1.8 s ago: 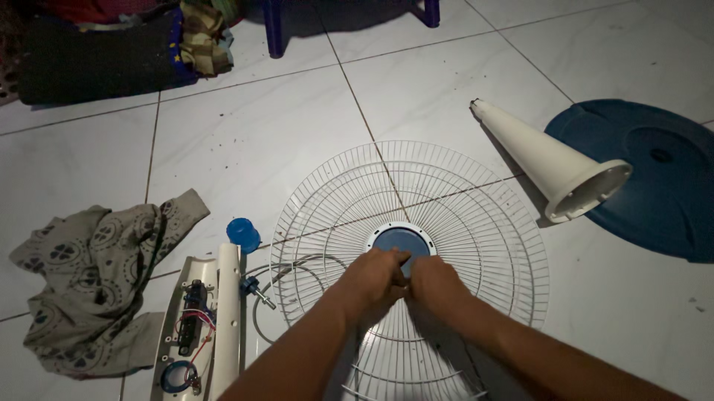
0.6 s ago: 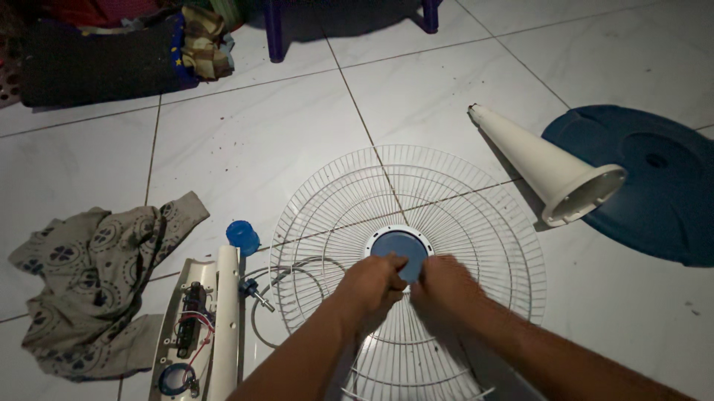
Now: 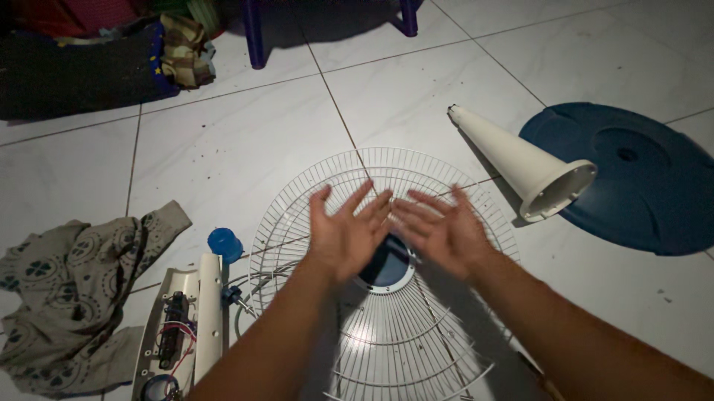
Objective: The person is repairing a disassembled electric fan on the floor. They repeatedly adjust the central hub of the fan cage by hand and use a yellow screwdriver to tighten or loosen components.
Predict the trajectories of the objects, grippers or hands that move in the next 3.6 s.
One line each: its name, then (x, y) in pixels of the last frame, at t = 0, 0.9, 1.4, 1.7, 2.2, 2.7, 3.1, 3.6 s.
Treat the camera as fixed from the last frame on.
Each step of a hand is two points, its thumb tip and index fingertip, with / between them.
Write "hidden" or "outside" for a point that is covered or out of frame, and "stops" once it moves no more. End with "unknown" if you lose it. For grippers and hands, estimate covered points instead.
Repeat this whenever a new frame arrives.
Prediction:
white wire fan cage with blue hub: (383, 263) (383, 263) (383, 263) (383, 263) (384, 260) (394, 256) (396, 261) (401, 276)
left hand: (332, 185)/(376, 181) (235, 119)/(409, 138) (273, 166)/(396, 182) (296, 193)/(396, 207) (400, 305)/(387, 274) (392, 311)/(389, 278) (385, 299)/(382, 291) (395, 328)/(398, 312)
right hand: (453, 186)/(409, 194) (617, 87)/(446, 141) (471, 158)/(400, 229) (496, 183)/(407, 222) (404, 319)/(417, 273) (401, 339)/(409, 317) (434, 330)/(440, 301) (436, 342)/(443, 312)

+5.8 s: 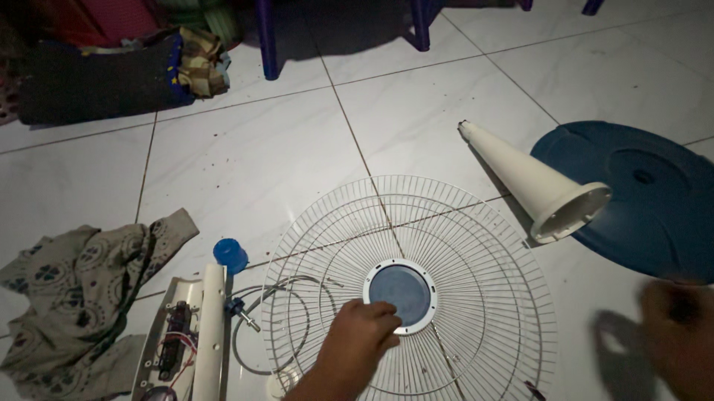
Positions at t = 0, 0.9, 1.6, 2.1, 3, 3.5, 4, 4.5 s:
white wire fan cage with blue hub: (399, 295) (397, 293) (394, 293) (399, 273) (411, 268) (415, 271) stops
left hand: (399, 343)/(397, 329) (391, 336)/(392, 325) (384, 338)/(384, 327) (380, 311)/(389, 300) (404, 304)/(404, 298) (396, 304)/(404, 295) (422, 320)/(422, 304) (417, 323)/(414, 301)

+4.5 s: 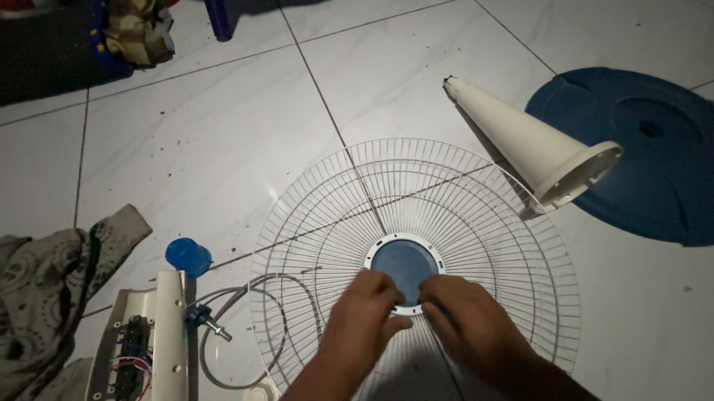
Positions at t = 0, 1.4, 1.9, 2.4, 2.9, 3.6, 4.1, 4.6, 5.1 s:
white wire fan cage with blue hub: (404, 273) (400, 277) (402, 277) (402, 279) (404, 277) (401, 281) (400, 282) (401, 277) (378, 284)
left hand: (407, 327)/(403, 301) (402, 333)/(402, 294) (405, 335)/(404, 296) (404, 337)/(404, 300) (404, 338)/(405, 300) (404, 340)/(405, 298) (394, 335)/(398, 313) (390, 323)/(392, 311) (401, 337)/(395, 309)
right hand: (427, 312)/(425, 301) (459, 252)/(449, 261) (430, 254)/(435, 259) (425, 265)/(432, 256) (434, 254)/(443, 254) (425, 263)/(433, 256) (432, 323)/(421, 314) (430, 319)/(418, 314) (420, 308)/(417, 308)

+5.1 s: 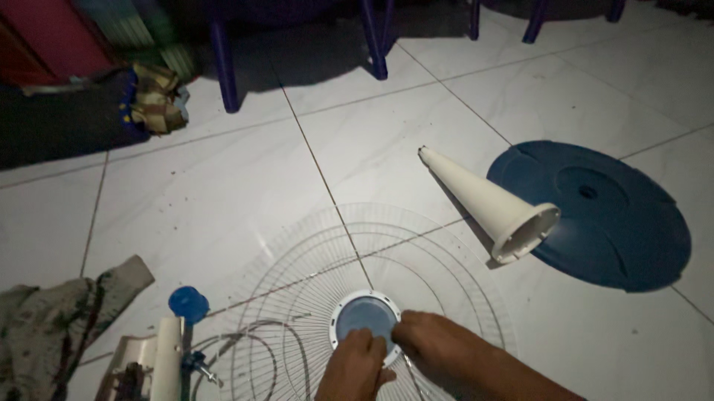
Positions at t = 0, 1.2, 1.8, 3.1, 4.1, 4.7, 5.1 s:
white wire fan cage with blue hub: (367, 327) (364, 328) (363, 335) (383, 338) (383, 342) (382, 350) (386, 348)
left hand: (389, 380)/(383, 352) (399, 362)/(392, 352) (394, 373)/(390, 357) (373, 400)/(368, 346) (371, 399)/(362, 368) outside/(356, 349) outside/(367, 374)
right hand: (404, 348)/(402, 348) (398, 392)/(410, 299) (407, 396)/(407, 305) (413, 357)/(411, 363) (419, 359)/(414, 359) (413, 357)/(412, 361) (419, 333)/(417, 343)

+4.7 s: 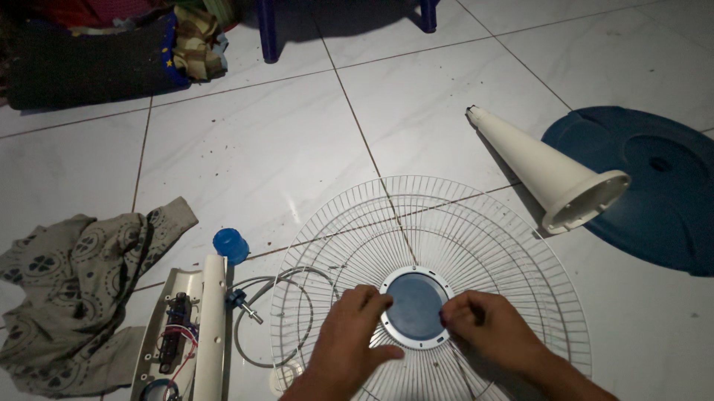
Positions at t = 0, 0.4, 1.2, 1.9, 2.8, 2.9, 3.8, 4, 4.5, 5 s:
left hand: (398, 358)/(392, 301) (396, 354)/(400, 326) (412, 353)/(397, 336) (407, 351)/(399, 332) (376, 281)/(375, 283) (375, 289)/(375, 283) (373, 304)/(379, 281) (355, 334)/(369, 283) (373, 288)/(379, 276) (383, 288)/(380, 282)
right hand: (446, 316)/(444, 320) (454, 294)/(451, 303) (424, 337)/(425, 342) (420, 338)/(422, 345) (438, 325)/(442, 334) (436, 326)/(440, 334) (439, 319)/(442, 331) (438, 320)/(444, 334) (437, 328)/(443, 342) (470, 313)/(459, 326)

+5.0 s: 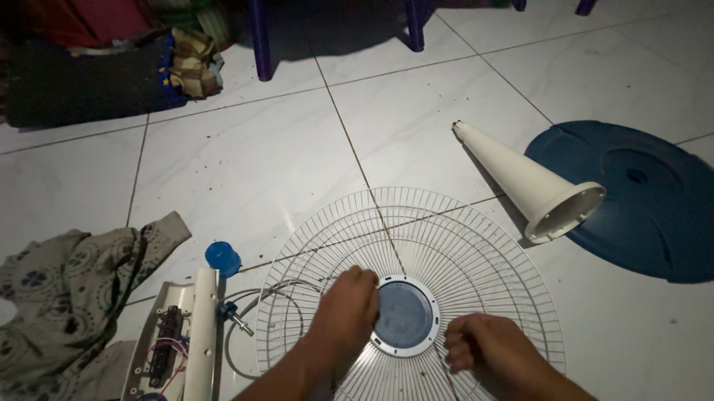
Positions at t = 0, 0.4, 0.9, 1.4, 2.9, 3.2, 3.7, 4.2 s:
white wire fan cage with blue hub: (402, 315) (404, 314) (403, 312) (402, 311) (402, 327) stops
left hand: (376, 297)/(373, 292) (394, 294)/(394, 291) (420, 318)/(419, 306) (423, 347)/(420, 311) (418, 350)/(412, 318) stops
right hand: (462, 321)/(451, 334) (441, 316)/(430, 326) (441, 295)/(429, 317) (424, 297)/(436, 301) (427, 320)/(451, 325) (430, 326)/(454, 329) (423, 307)/(434, 305) (426, 313)/(447, 317)

